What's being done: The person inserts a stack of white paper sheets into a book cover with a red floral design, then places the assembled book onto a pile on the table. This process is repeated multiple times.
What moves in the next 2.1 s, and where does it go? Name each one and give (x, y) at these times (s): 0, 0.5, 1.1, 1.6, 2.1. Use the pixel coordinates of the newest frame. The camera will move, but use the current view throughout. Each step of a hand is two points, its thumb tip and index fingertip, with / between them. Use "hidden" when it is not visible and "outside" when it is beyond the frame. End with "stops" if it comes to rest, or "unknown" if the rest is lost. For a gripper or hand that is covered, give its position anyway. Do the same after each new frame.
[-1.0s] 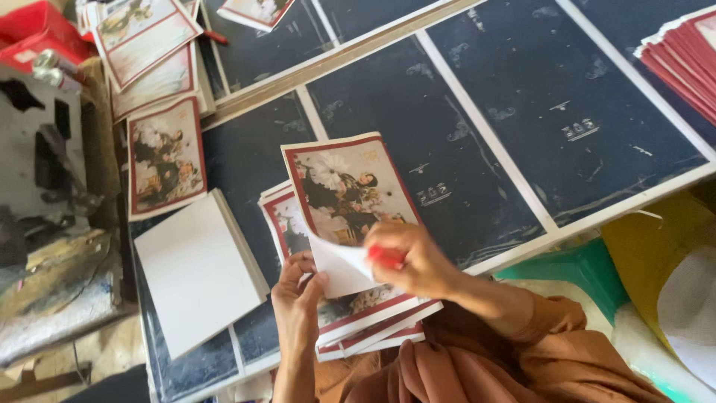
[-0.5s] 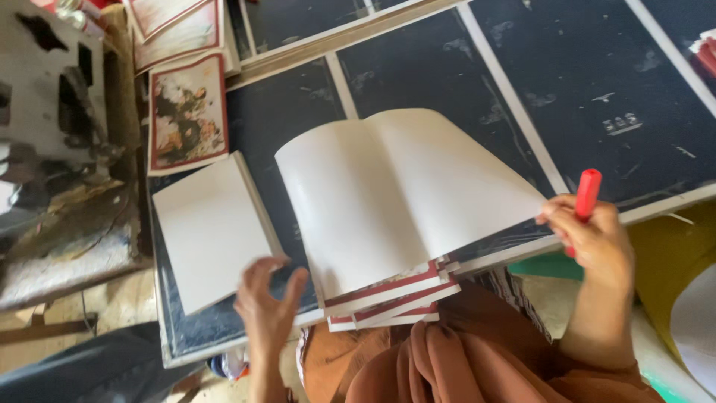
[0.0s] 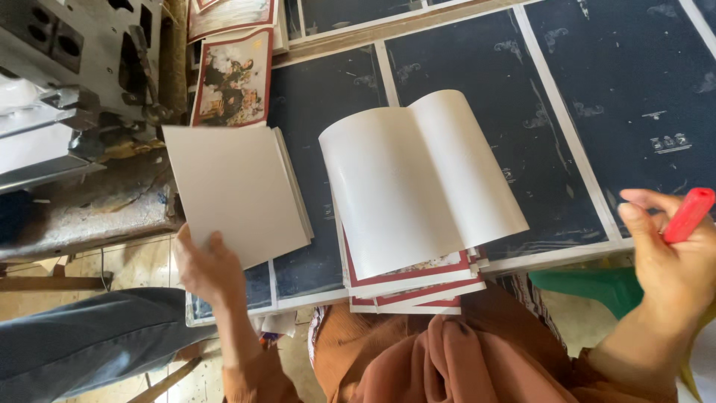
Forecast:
red floral book cover: (420, 185) (420, 185) (420, 185) (420, 185) (468, 165)
bundle of white paper sheets: (235, 193) (363, 154) (383, 172) (389, 183) (395, 186)
red utility knife: (687, 217) (505, 217) (466, 219) (454, 239) (552, 285)
left hand: (218, 232)/(186, 225) (337, 238)/(314, 213) (365, 248)/(351, 219) (374, 252)/(375, 217) (437, 249)/(437, 192)
right hand: (625, 202)/(629, 193) (460, 215)/(467, 188) (465, 218)/(468, 197) (469, 227)/(464, 208) (505, 288)/(506, 251)

